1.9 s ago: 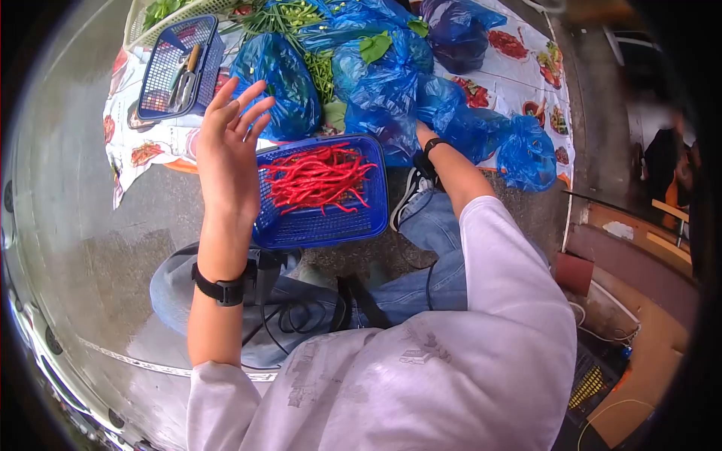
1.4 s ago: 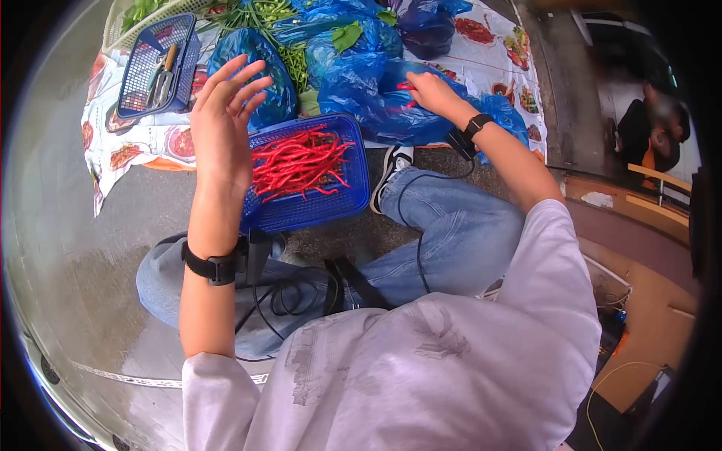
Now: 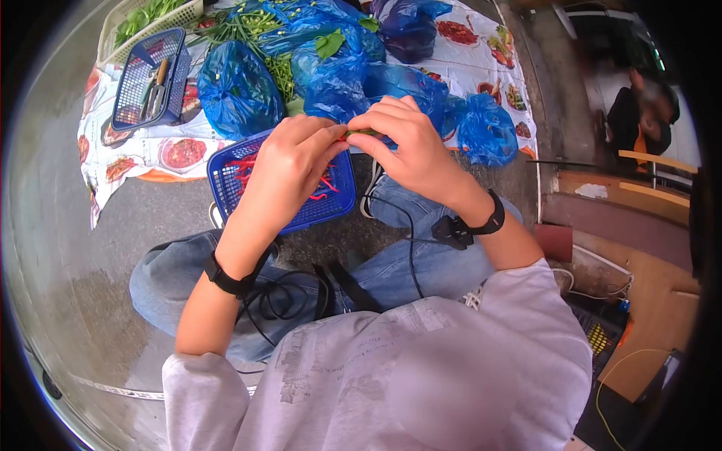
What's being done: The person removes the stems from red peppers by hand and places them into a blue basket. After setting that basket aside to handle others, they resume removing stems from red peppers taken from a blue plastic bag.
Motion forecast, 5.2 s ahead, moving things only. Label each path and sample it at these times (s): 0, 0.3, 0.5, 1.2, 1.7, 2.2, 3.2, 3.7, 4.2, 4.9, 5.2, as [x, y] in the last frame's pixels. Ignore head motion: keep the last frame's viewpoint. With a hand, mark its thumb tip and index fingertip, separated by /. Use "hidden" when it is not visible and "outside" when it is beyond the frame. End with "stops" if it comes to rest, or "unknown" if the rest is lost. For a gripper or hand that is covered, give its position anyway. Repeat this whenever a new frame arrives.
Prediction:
curled red chili pepper: [340, 138] [329, 146] [355, 165] [359, 176] [334, 178] [302, 130] hidden hidden hidden hidden hidden
long red chili pepper: hidden hidden hidden hidden hidden hidden hidden hidden hidden [363, 92] [376, 84]
open blue plastic bag: [372, 92] [372, 92] [372, 92] [372, 92] [372, 92] [372, 92] [367, 98] [365, 97] [369, 106] [373, 104] [375, 108]
left hand: [339, 150]/[342, 130] [343, 158]/[360, 132] [347, 159]/[361, 133] [343, 142]/[347, 131] [329, 137]/[333, 131] [249, 84]/[244, 71] [226, 81]/[227, 56] [249, 88]/[260, 72] [261, 101]/[274, 81] [272, 100]/[285, 83] unknown
right hand: [356, 141]/[359, 134] [364, 146]/[359, 138] [367, 149]/[361, 147] [374, 137]/[357, 145] [308, 45]/[305, 44] [295, 144]/[277, 135] [347, 122]/[346, 115] [372, 104]/[370, 98] [387, 108]/[386, 103] [373, 98]/[375, 86] [388, 89]/[392, 83]

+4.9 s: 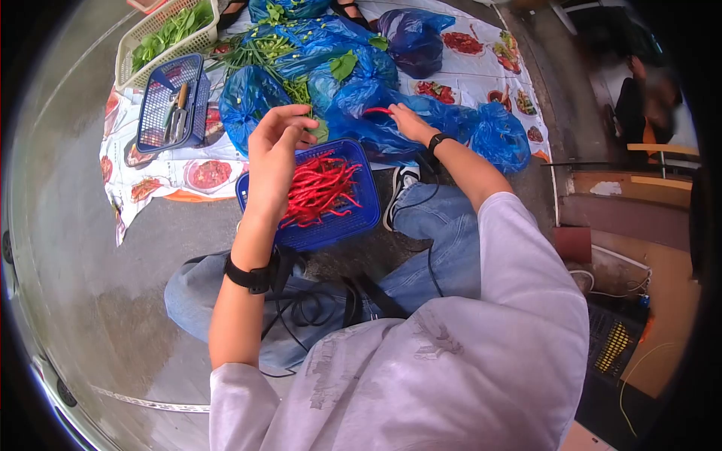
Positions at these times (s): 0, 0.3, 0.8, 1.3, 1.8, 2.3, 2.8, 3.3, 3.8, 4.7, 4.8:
long red chili pepper: [379, 110] [391, 102] [412, 73] [327, 123] [325, 175] [328, 177] [327, 181] [341, 186] [345, 167] stops
right hand: [389, 115]/[390, 104] [402, 106]/[405, 101] [449, 96]/[439, 104] [376, 165]/[367, 151] [390, 159]/[392, 150] [392, 165]/[393, 160] [393, 164]/[390, 162] [391, 162]/[385, 159] [357, 77]/[349, 64] [366, 149]/[360, 143] [365, 146]/[360, 144]

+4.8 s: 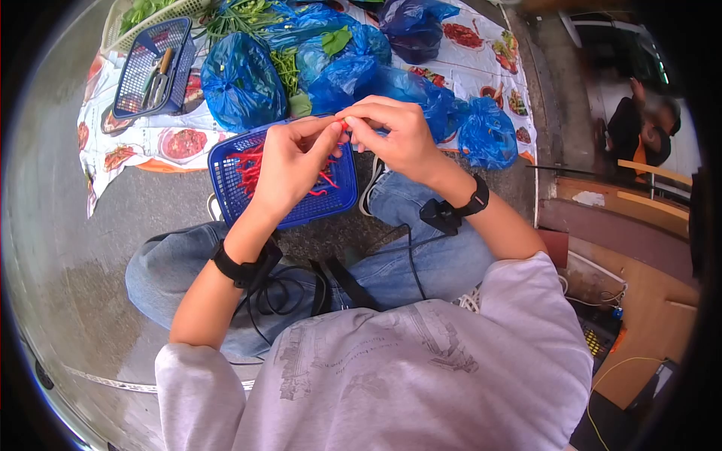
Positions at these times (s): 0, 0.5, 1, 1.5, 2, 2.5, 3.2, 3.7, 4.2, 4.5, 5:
long red chili pepper: [322, 144] [321, 144] [321, 144] [314, 154] [303, 176] [302, 184] [305, 188] [286, 160] [271, 157] hidden hidden
left hand: [340, 128]/[346, 123] [340, 123]/[348, 121] [341, 129]/[348, 127] [344, 135]/[346, 132] [346, 139]/[349, 145] [352, 140]/[357, 147] [366, 154]/[375, 167] [245, 77]/[270, 69] [106, 102]/[113, 85] [126, 89]/[141, 65] [188, 62]/[199, 46]
right hand: [352, 122]/[346, 119] [354, 114]/[345, 115] [350, 117]/[342, 116] [354, 125]/[350, 124] [359, 129]/[356, 126] [361, 130]/[355, 126] [362, 92]/[358, 90] [307, 66]/[286, 80] [282, 164]/[273, 152] [353, 94]/[347, 93] [362, 115]/[361, 115]

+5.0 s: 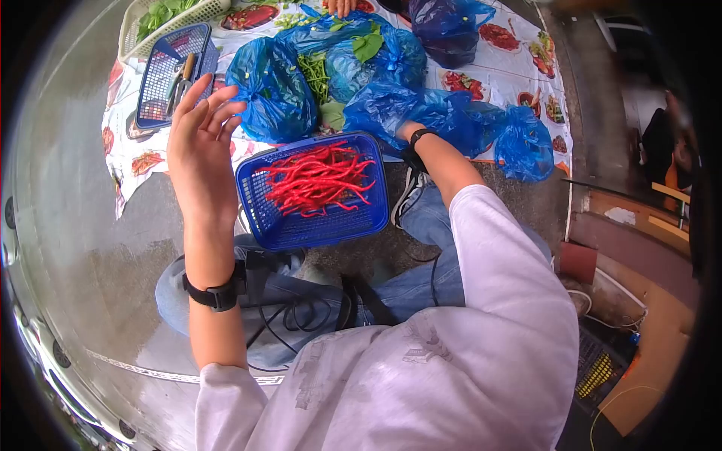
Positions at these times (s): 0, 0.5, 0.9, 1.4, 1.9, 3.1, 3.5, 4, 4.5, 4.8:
long red chili pepper with hooked tip: hidden hidden hidden hidden [448, 126] [373, 157] [333, 189] [335, 195] [356, 190] [340, 184]
open blue plastic bag: [415, 116] [412, 117] [419, 121] [408, 117] [415, 125] [416, 166] stops
left hand: [195, 105]/[209, 78] [208, 105]/[227, 82] [233, 102]/[249, 83] [243, 106]/[257, 88] [250, 108]/[266, 91] [370, 165]/[372, 145] [381, 180]/[389, 158] [384, 197]/[398, 173] [382, 189]/[384, 158] [390, 193]/[390, 171]
right hand: [396, 123]/[395, 123] [412, 138]/[414, 135] [430, 145]/[439, 146] [438, 121]/[428, 131] [444, 118]/[452, 125] [411, 161]/[414, 144] [408, 175]/[414, 164] [408, 187]/[405, 184] [405, 182]/[403, 169] [410, 177]/[408, 162]

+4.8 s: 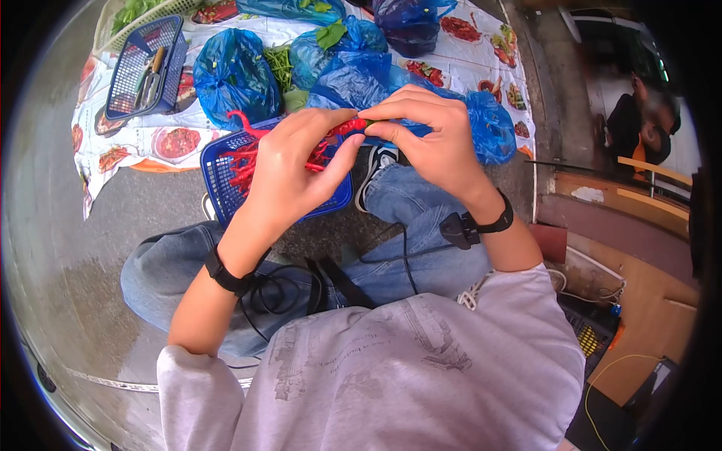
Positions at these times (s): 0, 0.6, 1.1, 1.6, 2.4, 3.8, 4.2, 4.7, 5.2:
long red chili pepper with hooked tip: [305, 133] [282, 138] [277, 140] [274, 146] [261, 161] [273, 144] [276, 151] [275, 154] [311, 149]
left hand: [354, 140]/[353, 116] [352, 147]/[357, 130] [351, 141]/[357, 125] [349, 140]/[358, 121] [344, 143]/[349, 126] [346, 154]/[358, 135] [342, 143]/[348, 126] [346, 143]/[352, 127] [347, 137]/[347, 126]
right hand: [373, 124]/[371, 111] [369, 137]/[367, 128] [375, 129]/[362, 129] [368, 126]/[360, 127] [354, 131]/[358, 125] [362, 127]/[365, 150] [359, 124]/[360, 138] [361, 136]/[363, 131] [363, 133]/[366, 129]

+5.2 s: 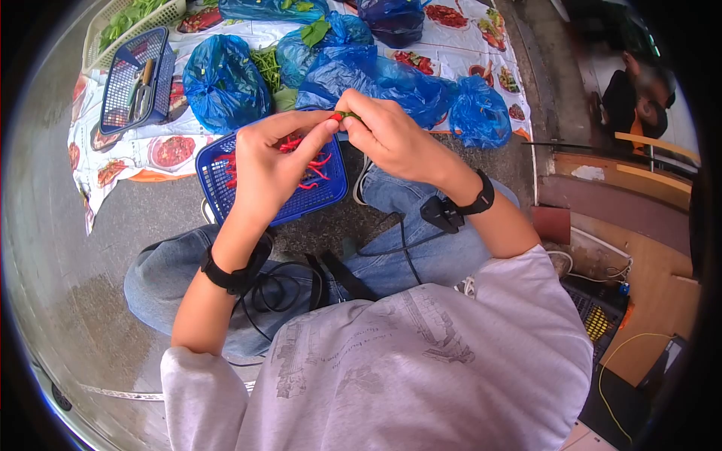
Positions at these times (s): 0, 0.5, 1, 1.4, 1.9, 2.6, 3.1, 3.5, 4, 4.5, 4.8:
long red chili pepper with hooked tip: [296, 142] [297, 147] [286, 162] [299, 162] [287, 187] [266, 128] [261, 129] [252, 156] hidden hidden hidden
open blue plastic bag: [372, 82] [372, 82] [372, 82] [372, 82] [372, 82] [372, 82] [372, 82] [372, 82] [366, 90] [358, 95] [354, 96]
left hand: [330, 127]/[330, 117] [328, 125]/[330, 116] [331, 134]/[332, 117] [333, 137]/[333, 129] [333, 136]/[337, 143] [286, 115]/[294, 110] [220, 89]/[232, 85] [93, 125]/[99, 113] [300, 121]/[293, 119] [337, 190]/[350, 168] [336, 196]/[353, 174]
right hand: [345, 122]/[349, 118] [343, 122]/[342, 120] [343, 128]/[350, 127] [347, 132]/[352, 130] [355, 132]/[358, 134] [304, 11]/[300, 2] [268, 153]/[256, 135] [281, 137]/[259, 134] [368, 94]/[365, 92] [351, 121]/[357, 115] [362, 113]/[362, 107]

